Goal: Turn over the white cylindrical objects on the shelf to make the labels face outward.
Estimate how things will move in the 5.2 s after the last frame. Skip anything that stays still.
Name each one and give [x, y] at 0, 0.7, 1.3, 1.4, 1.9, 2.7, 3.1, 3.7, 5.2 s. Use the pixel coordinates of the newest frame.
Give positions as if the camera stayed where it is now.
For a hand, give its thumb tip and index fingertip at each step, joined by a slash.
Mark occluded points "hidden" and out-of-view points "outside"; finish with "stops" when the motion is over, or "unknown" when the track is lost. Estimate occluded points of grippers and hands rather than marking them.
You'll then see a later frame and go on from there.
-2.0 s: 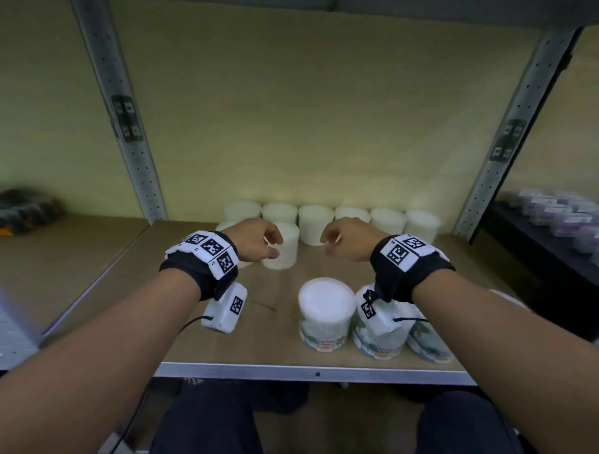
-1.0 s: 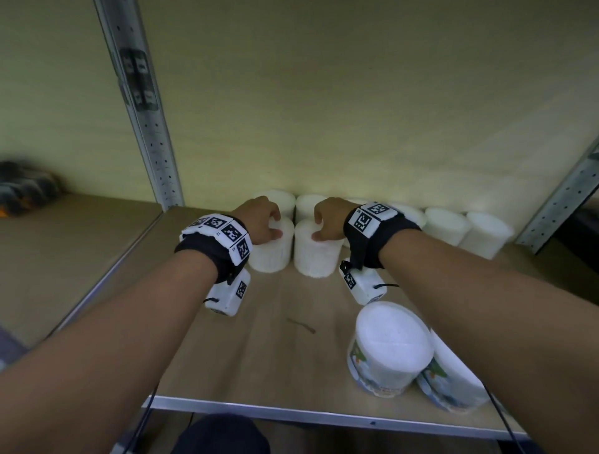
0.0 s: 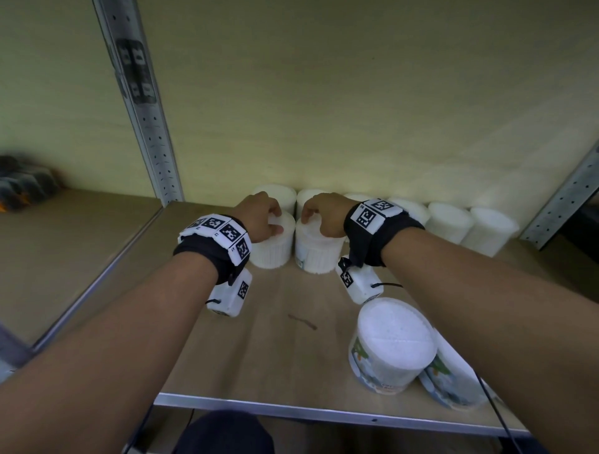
left hand: [282, 226]/[278, 211] [282, 227]/[277, 213] [282, 226]/[278, 212] [282, 226]/[277, 212] [282, 227]/[277, 213] [281, 227]/[278, 212] [267, 228]/[288, 218] [291, 227]/[273, 208] [270, 232]/[289, 214]
right hand: [324, 224]/[303, 217] [307, 232]/[324, 221] [325, 226]/[305, 216] [319, 216]/[311, 208] [311, 236]/[318, 216] [326, 237]/[305, 216] stops

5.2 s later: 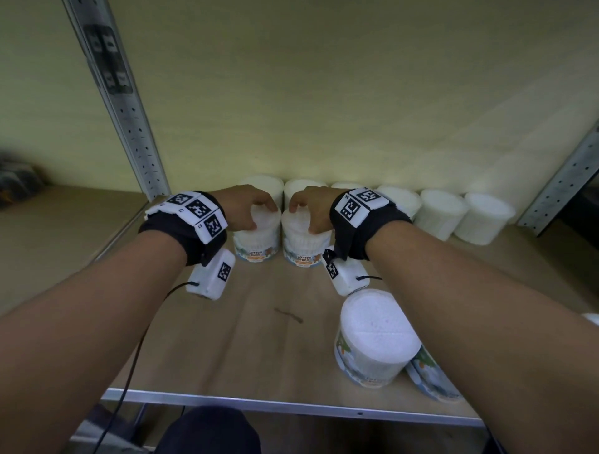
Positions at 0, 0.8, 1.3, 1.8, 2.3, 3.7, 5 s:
white cylindrical cotton swab tub: [256, 236] [253, 246] [235, 284] [223, 324] [224, 342] hidden hidden
white cylindrical cotton swab tub: [306, 239] [304, 251] [293, 292] [293, 335] [299, 355] hidden hidden
left hand: [254, 224]/[274, 205] [248, 238]/[273, 217] [231, 275]/[262, 250] [218, 315]/[254, 285] [218, 335]/[258, 301] [461, 197]/[451, 181] [459, 208]/[447, 194]
right hand: [313, 226]/[292, 207] [307, 243]/[290, 215] [298, 284]/[280, 250] [297, 328]/[273, 283] [306, 351]/[278, 304] [510, 198]/[512, 195] [506, 206]/[480, 194]

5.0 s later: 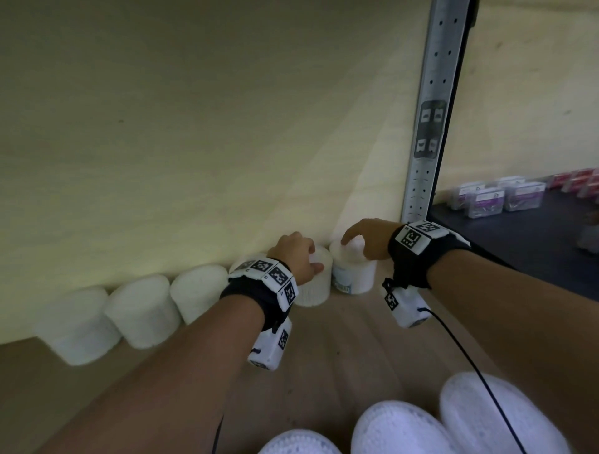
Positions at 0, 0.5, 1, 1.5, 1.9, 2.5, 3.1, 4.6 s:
left hand: [322, 264]/[310, 250] [322, 265]/[310, 250] [322, 265]/[310, 251] [322, 265]/[311, 251] [321, 265]/[310, 251] [322, 265]/[311, 251] [300, 266]/[323, 259] [329, 260]/[306, 252]
right hand: [365, 249]/[343, 241] [342, 253]/[357, 235] [363, 255]/[348, 239] [340, 254]/[361, 241] [356, 259]/[350, 239] [369, 258]/[344, 245] stops

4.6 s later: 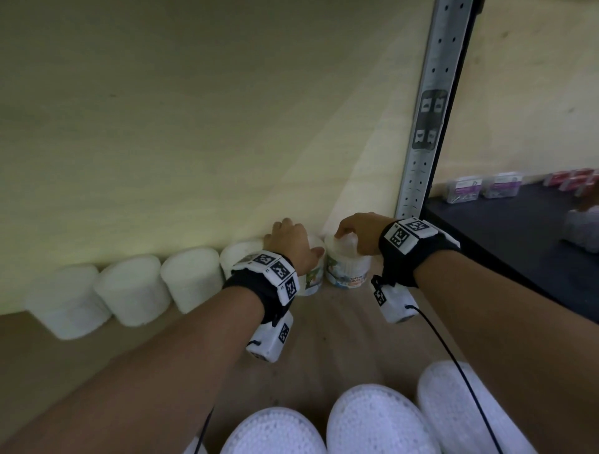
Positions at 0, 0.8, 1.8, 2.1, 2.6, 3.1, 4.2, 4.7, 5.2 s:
white cylindrical cotton swab tub: [239, 257] [239, 257] [239, 257] [239, 257] [239, 257] hidden [233, 276] stops
white cylindrical cotton swab tub: [307, 269] [301, 267] [323, 330] [336, 351] [341, 362] stops
white cylindrical cotton swab tub: [347, 261] [347, 262] [386, 320] [405, 341] [416, 349] [405, 341] hidden hidden hidden
left hand: [321, 247]/[299, 239] [300, 254]/[318, 240] [326, 324]/[349, 290] [338, 351]/[366, 314] [347, 371]/[376, 330] [270, 304]/[279, 273] [198, 267]/[197, 249] stops
right hand: [360, 245]/[338, 234] [360, 244]/[338, 233] [399, 309]/[370, 277] [415, 337]/[386, 300] [428, 351]/[392, 310] [350, 287]/[344, 268] [233, 266]/[251, 249] [233, 264]/[245, 243] [257, 254]/[237, 253]

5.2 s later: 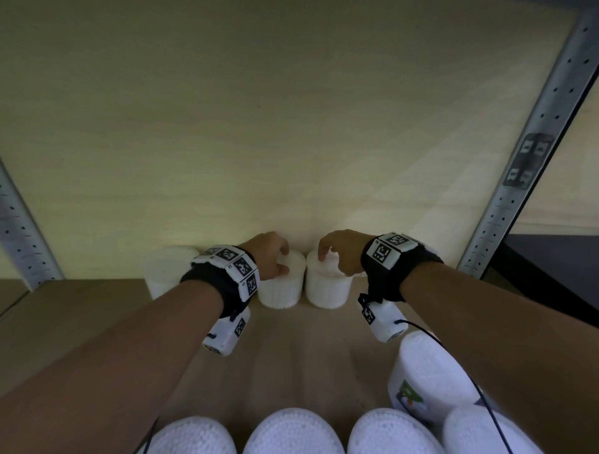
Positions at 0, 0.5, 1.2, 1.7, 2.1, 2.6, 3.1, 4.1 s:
left hand: [289, 266]/[285, 249] [289, 267]/[285, 249] [289, 267]/[285, 250] [289, 267]/[285, 250] [289, 266]/[287, 249] [289, 266]/[286, 249] [287, 268]/[286, 251] [303, 267]/[281, 250]
right hand: [345, 262]/[323, 258] [318, 268]/[335, 253] [338, 260]/[316, 254] [314, 269]/[334, 255] [338, 267]/[321, 249] [345, 261]/[313, 256] [333, 272]/[321, 251] [333, 268]/[320, 250]

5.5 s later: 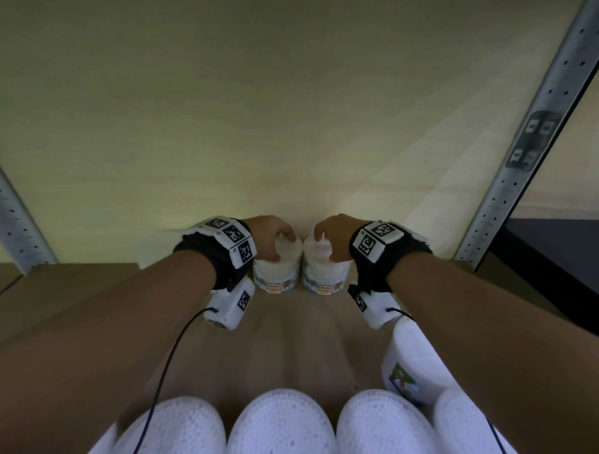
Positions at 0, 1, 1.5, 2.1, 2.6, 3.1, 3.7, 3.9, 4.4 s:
white cylindrical cotton swab tub: [212, 252] [212, 252] [212, 252] [212, 252] [212, 252] [211, 265] stops
white cylindrical cotton swab tub: [277, 267] [279, 332] [289, 358] [280, 357] stops
white cylindrical cotton swab tub: [326, 267] [345, 335] [355, 359] [352, 366] stops
left hand: [282, 256]/[293, 235] [292, 326]/[303, 289] [288, 383]/[306, 331] [264, 332]/[269, 287] [171, 251]/[175, 230] [171, 251]/[170, 233] stops
right hand: [328, 253]/[316, 235] [351, 330]/[338, 299] [367, 367]/[340, 325] [335, 319]/[329, 292] [241, 243]/[249, 231] [210, 257]/[232, 238] [231, 242]/[214, 239] [230, 243]/[212, 241] [208, 236]/[227, 228]

